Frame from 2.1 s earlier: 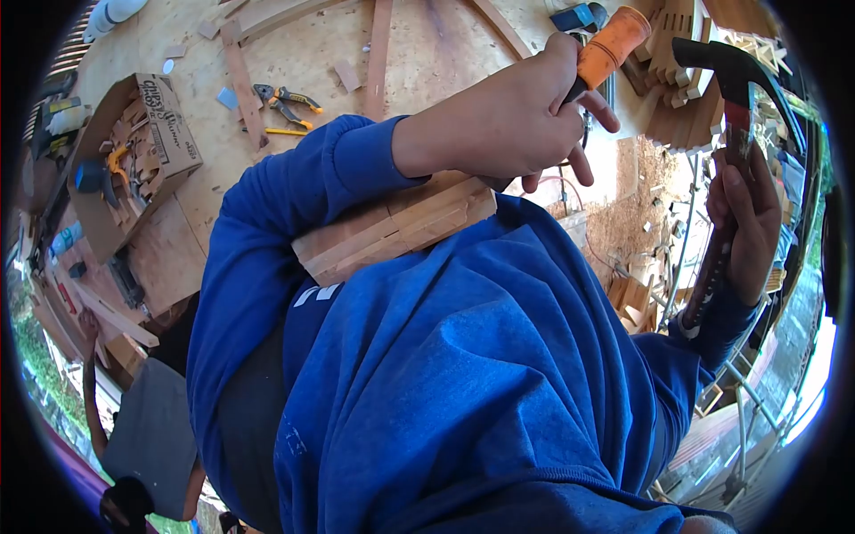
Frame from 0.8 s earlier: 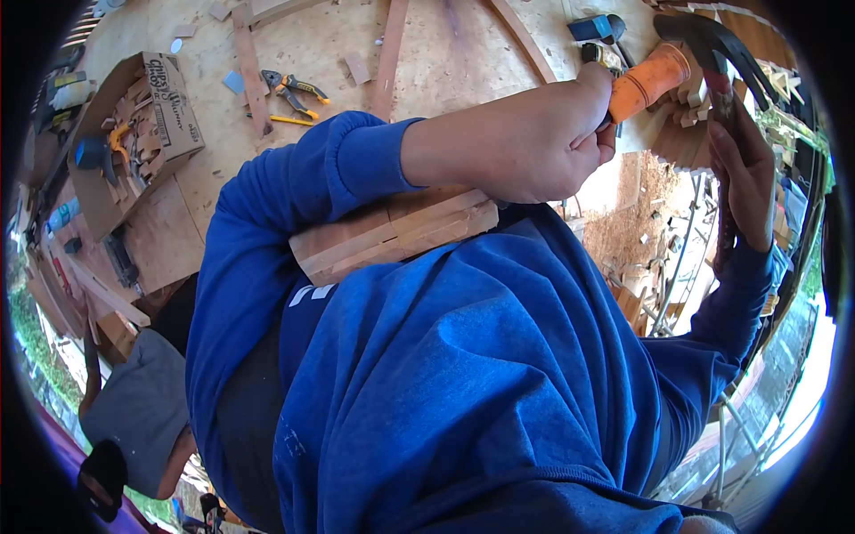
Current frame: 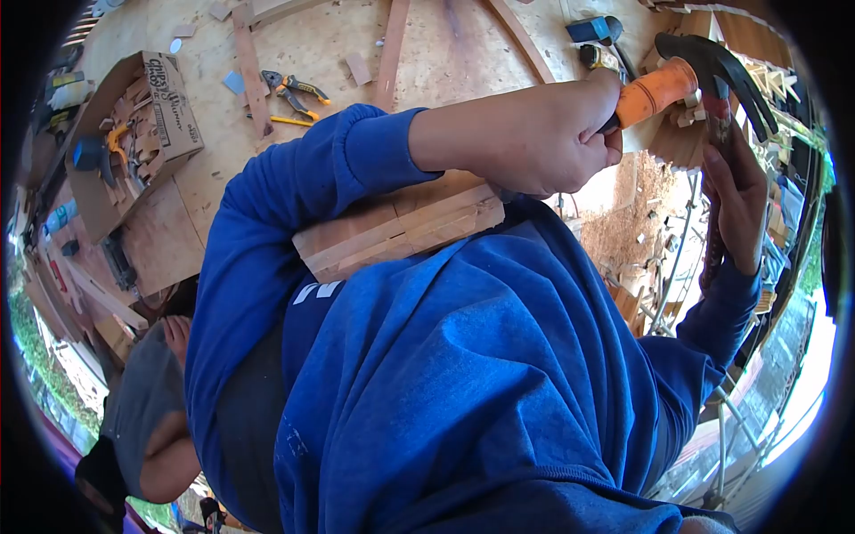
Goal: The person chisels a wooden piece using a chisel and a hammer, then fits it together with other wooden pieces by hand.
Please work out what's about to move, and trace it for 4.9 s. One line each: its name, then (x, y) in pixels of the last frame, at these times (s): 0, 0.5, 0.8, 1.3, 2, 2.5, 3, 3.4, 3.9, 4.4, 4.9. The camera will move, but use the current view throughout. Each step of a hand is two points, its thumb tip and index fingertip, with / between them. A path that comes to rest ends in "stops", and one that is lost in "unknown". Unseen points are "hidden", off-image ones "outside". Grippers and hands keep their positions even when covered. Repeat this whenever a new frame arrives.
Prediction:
orange-handled chisel: (616, 113) (617, 112) (615, 112) (608, 119) (610, 129) (621, 118) (614, 121) (612, 124) (610, 129) (604, 128) (594, 129)
claw hammer: (721, 144) (723, 145) (722, 150) (701, 161) (707, 164) (731, 182) (707, 173) (712, 163) (701, 178) stops
left hand: (596, 157)/(609, 147) (589, 155)/(613, 143) (591, 157)/(609, 142) (589, 163)/(596, 144) (594, 174)/(595, 152) (609, 171)/(612, 159) (596, 168)/(603, 156) (586, 172)/(595, 166) (585, 169)/(590, 166) (581, 167)/(592, 168) (568, 172)/(574, 166)
right hand: (709, 152)/(716, 114) (710, 155)/(715, 117) (709, 163)/(715, 121) (693, 171)/(697, 128) (697, 175)/(703, 135) (719, 195)/(721, 158) (697, 188)/(703, 142) (701, 176)/(708, 134) (699, 181)/(707, 137) (689, 185)/(696, 144) (694, 189)/(700, 143)

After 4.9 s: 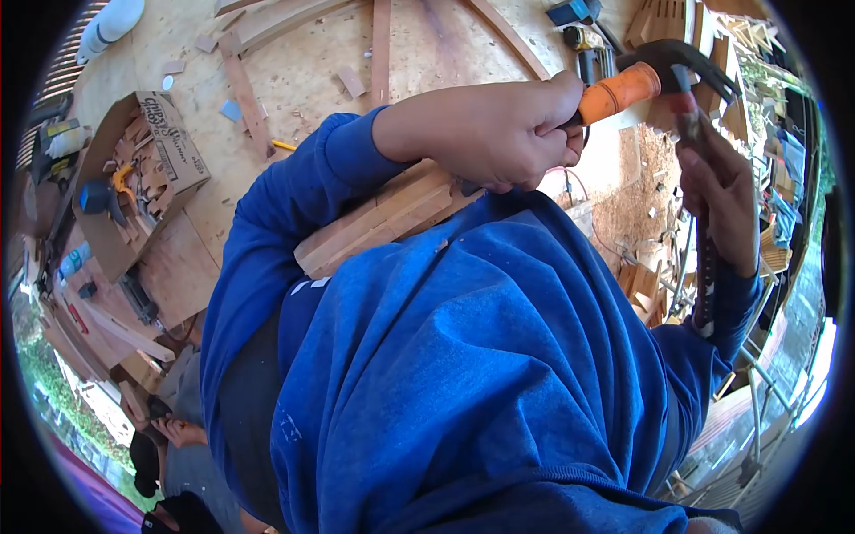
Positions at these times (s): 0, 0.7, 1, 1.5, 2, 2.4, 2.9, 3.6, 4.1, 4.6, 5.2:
orange-handled chisel: (581, 109) (582, 121) (576, 116) (566, 111) (551, 117) (541, 131) (273, 18) (234, 145) (253, 213) (263, 180) (270, 181)
claw hammer: (692, 144) (685, 151) (695, 142) (692, 140) (681, 152) (655, 172) (578, 129) (515, 87) stops
jointed wooden piece: (386, 218) (386, 218) (386, 218) (386, 218) (386, 218) (386, 218) (386, 218) (365, 250) (341, 270) (342, 221) (360, 226)
left hand: (563, 154)/(568, 148) (555, 172)/(566, 164) (549, 165)/(564, 163) (542, 164)/(549, 154) (536, 163)/(540, 156) (543, 169)/(548, 161) (298, 28)/outside (262, 172)/(246, 165) (294, 291)/(248, 251) (258, 208)/(249, 195) (321, 338)/(270, 262)
right hand: (688, 153)/(689, 107) (677, 161)/(679, 112) (687, 156)/(692, 113) (683, 161)/(684, 112) (677, 168)/(674, 115) (666, 188)/(653, 124) (571, 121)/(573, 95) (423, 186)/(387, 179) (439, 170)/(398, 170) (445, 136)/(405, 118) (458, 174)/(417, 133)

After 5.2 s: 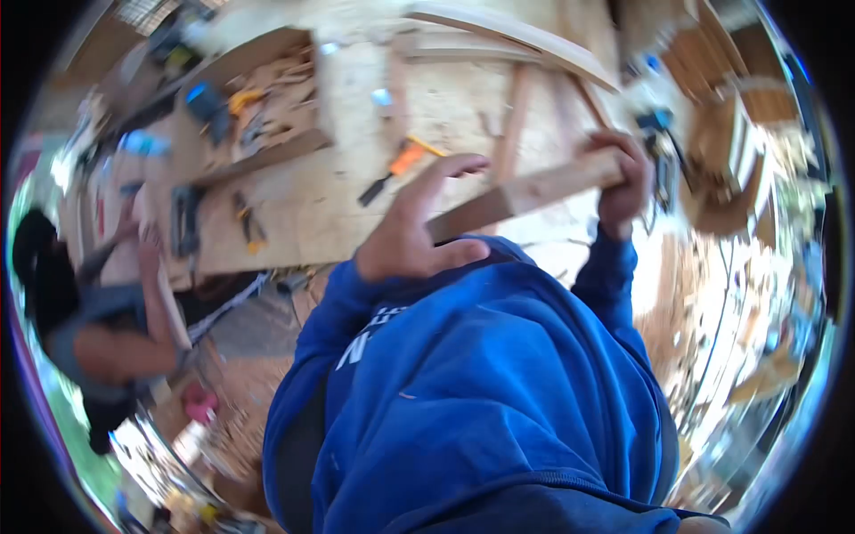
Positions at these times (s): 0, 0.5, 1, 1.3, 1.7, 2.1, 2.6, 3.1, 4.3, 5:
orange-handled chisel: (394, 171) (394, 171) (394, 171) (394, 171) (394, 171) (394, 171) (395, 172) (429, 106) (626, 113) (625, 109)
claw hammer: (606, 175) (606, 175) (606, 175) (606, 175) (606, 175) (606, 175) (606, 175) (606, 175) (606, 175) (619, 202)
jointed wooden piece: (528, 194) (570, 176) (562, 203) (553, 207) (561, 209) (528, 204) (517, 217) (560, 212) (564, 226) (564, 226)
left hand: (493, 252)/(482, 162) (562, 196)/(552, 157) (558, 204)/(500, 150) (542, 209)/(492, 152) (380, 182)/(367, 176) (278, 199)/(263, 199) (387, 188)/(383, 178) (440, 126)/(442, 119) (654, 111)/(630, 98) (651, 124)/(628, 92)
right hand: (626, 155)/(594, 135) (634, 171)/(602, 137) (639, 203)/(612, 165) (632, 207)/(627, 182) (632, 198)/(630, 184) (627, 172)/(609, 155) (635, 168)/(611, 168) (646, 168)/(609, 163) (612, 152)/(627, 145) (604, 165)/(612, 162)

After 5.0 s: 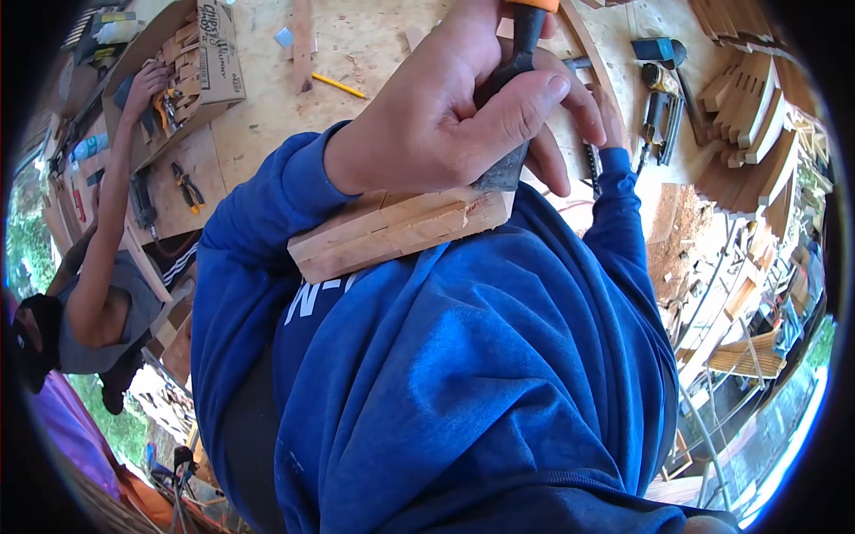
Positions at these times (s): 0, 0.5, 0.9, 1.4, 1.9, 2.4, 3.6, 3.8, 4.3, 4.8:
orange-handled chisel: (525, 40) (477, 33) (470, 24) (460, 27) (475, 29) (469, 33) (613, 54) (632, 65) (566, 77) (633, 110)
claw hammer: (590, 140) (589, 106) (715, 64) hidden hidden hidden (774, 100) (787, 149) (745, 199) (694, 209)
left hand: (551, 81)/(533, 9) (510, 67)/(523, 24) (492, 53)/(499, 20) (493, 75)/(489, 46) (511, 85)/(501, 57) (506, 76)/(500, 55) (649, 94)/(644, 94) (653, 97)/(642, 85) outside/(656, 78) (659, 126)/(625, 159)
right hand: (572, 94)/(586, 90) (580, 95)/(589, 98) (699, 57)/(686, 51) unknown

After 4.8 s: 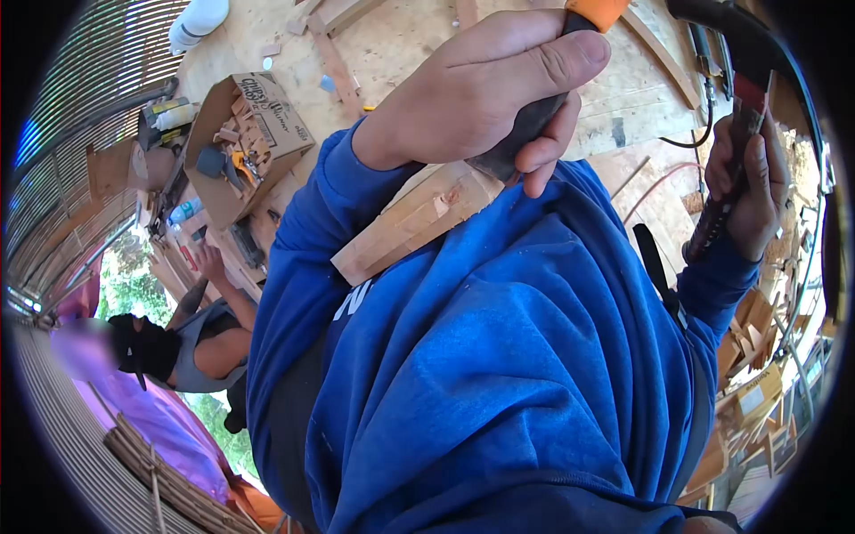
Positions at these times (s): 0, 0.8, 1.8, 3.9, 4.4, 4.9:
orange-handled chisel: (577, 27) (555, 23) (524, 8) (559, 39) (558, 46) (561, 59)
claw hammer: (744, 127) (744, 116) (749, 70) (751, 35) (754, 34) (754, 44)
left hand: (595, 25)/(595, 86) (585, 39)/(580, 111) (553, 25)/(553, 103) (576, 68)/(558, 135) (576, 72)/(560, 136) (587, 85)/(563, 147)
right hand: (755, 140)/(738, 83) (754, 127)/(733, 72) (763, 86)/(739, 32) unknown

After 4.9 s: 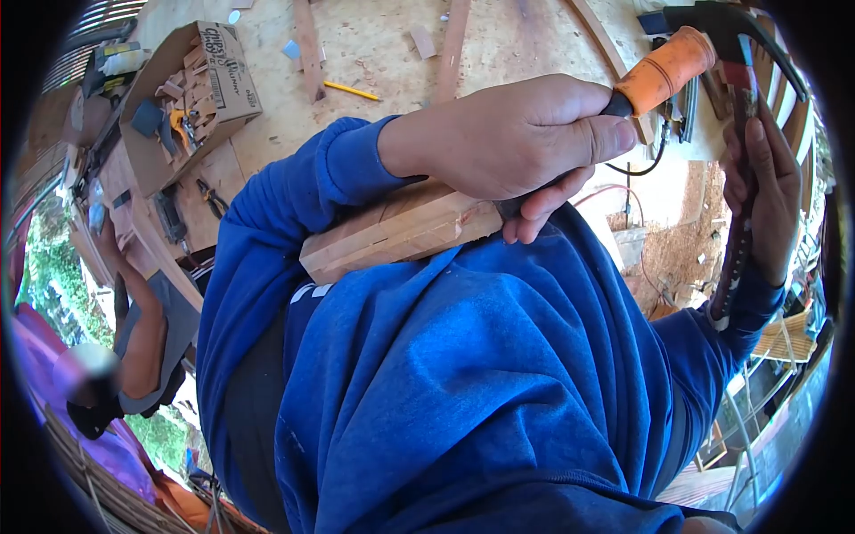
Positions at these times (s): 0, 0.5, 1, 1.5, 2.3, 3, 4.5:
orange-handled chisel: (617, 104) (620, 124) (619, 91) (622, 116) (627, 118) (626, 121) (622, 133)
claw hammer: (745, 127) (742, 137) (765, 156) (765, 168) (771, 182) (769, 176) (744, 186)
left hand: (635, 134)/(590, 175) (632, 152)/(583, 186) (629, 120)/(596, 163) (634, 146)/(590, 182) (637, 146)/(583, 188) (642, 152)/(579, 190) (628, 179)/(585, 194)
right hand: (758, 131)/(748, 90) (744, 145)/(735, 103) (776, 172)/(764, 128) (772, 189)/(769, 147) (778, 203)/(774, 157) (775, 197)/(770, 152) (756, 199)/(750, 152)

